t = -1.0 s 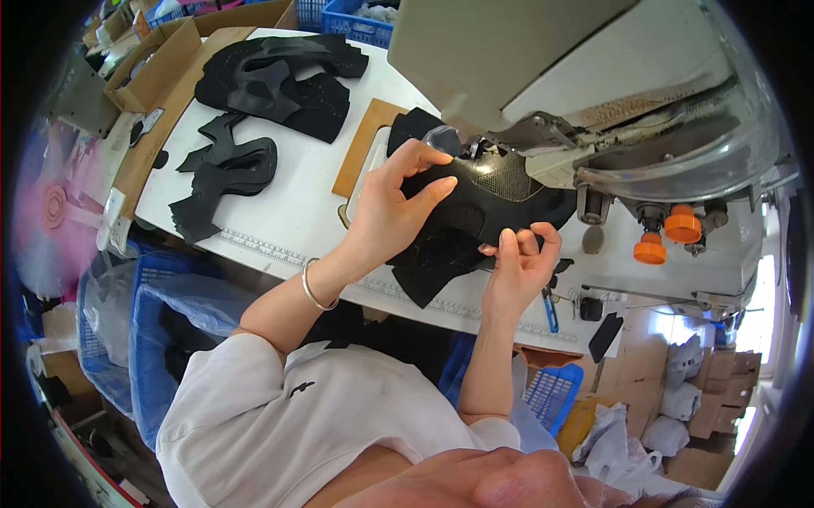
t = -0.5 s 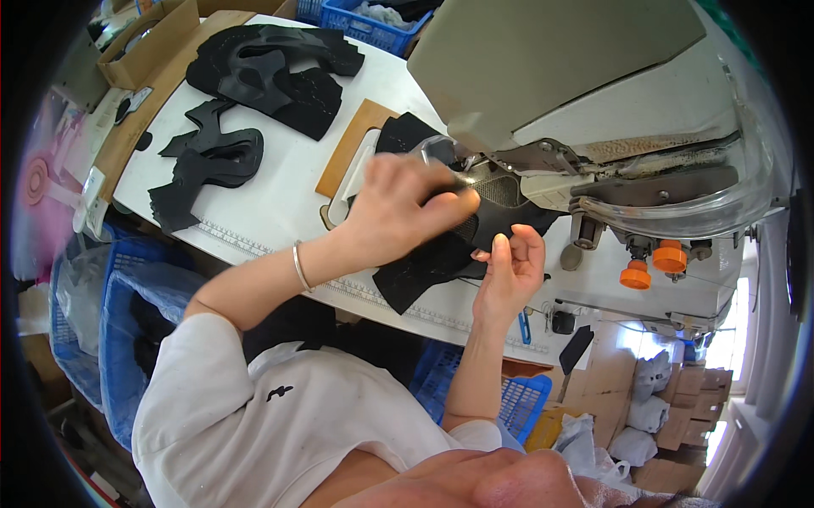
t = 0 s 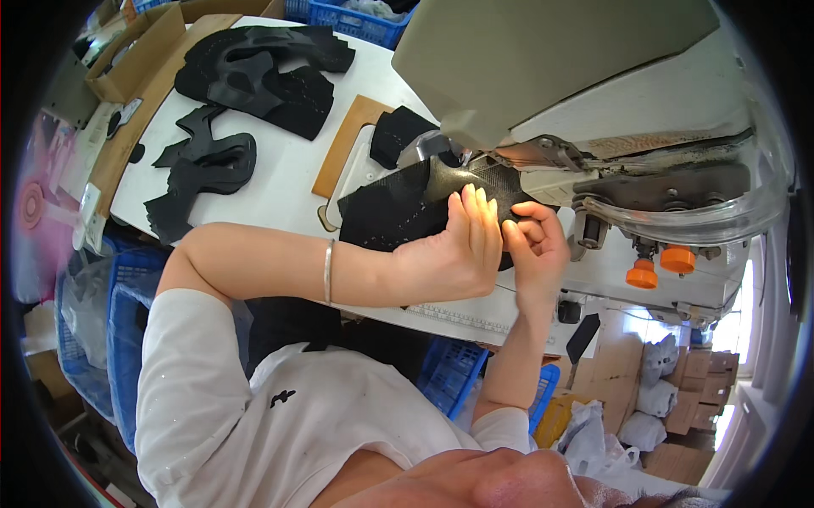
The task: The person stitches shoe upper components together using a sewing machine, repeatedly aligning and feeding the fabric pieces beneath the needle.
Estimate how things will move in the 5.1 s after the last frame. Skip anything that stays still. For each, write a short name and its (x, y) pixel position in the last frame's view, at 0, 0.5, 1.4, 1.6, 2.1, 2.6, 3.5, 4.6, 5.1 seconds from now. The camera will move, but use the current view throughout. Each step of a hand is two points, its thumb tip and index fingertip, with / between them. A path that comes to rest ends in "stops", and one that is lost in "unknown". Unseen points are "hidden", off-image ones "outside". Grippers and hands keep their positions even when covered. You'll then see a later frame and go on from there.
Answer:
black shoe upper with mesh panel: (439, 216) (447, 209) (444, 246) (446, 252) (446, 255) (444, 250) (447, 245) (451, 231) (429, 195)
left hand: (472, 234)/(480, 203) (437, 213)/(453, 198) (412, 193)/(436, 184) (439, 230)/(451, 217) (433, 241)/(449, 235) (431, 234)/(450, 230) (426, 229)/(443, 223) (442, 226)/(461, 190) (431, 254)/(453, 181)
right hand: (510, 223)/(514, 208) (521, 195)/(527, 192) (486, 268)/(473, 259) (482, 268)/(472, 260) (477, 267)/(473, 261) (472, 264)/(474, 258) (473, 265)/(475, 257) (478, 236)/(477, 225) (451, 229)/(460, 218)

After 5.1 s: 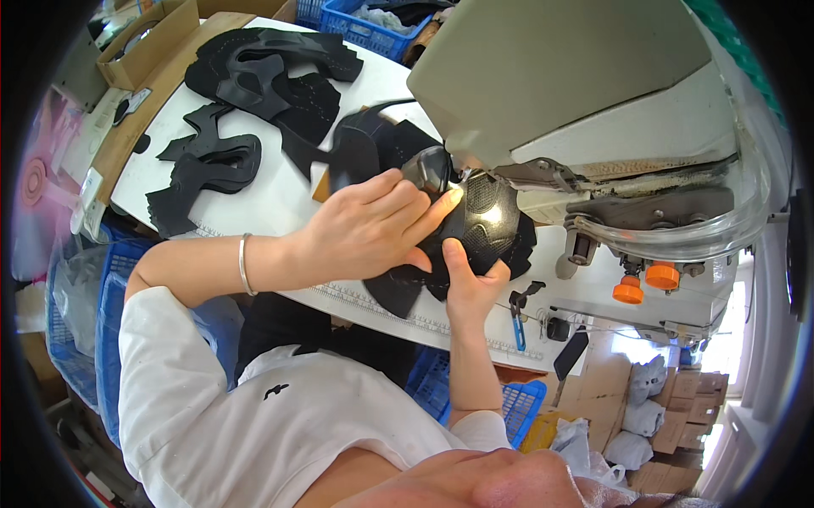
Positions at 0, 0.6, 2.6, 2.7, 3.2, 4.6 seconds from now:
black shoe upper with mesh panel: (426, 210) (442, 209) (441, 215) (442, 215) (443, 216) (442, 206)
left hand: (426, 266)/(450, 197) (400, 224)/(415, 207) (431, 198)/(443, 182) (431, 199)/(443, 185) (438, 203)/(450, 190) (418, 215)/(444, 191)
right hand: (445, 243)/(454, 233) (438, 216)/(438, 218) (487, 189)/(477, 200) (490, 183)/(483, 189) (500, 172)/(493, 181) (431, 224)/(424, 213)

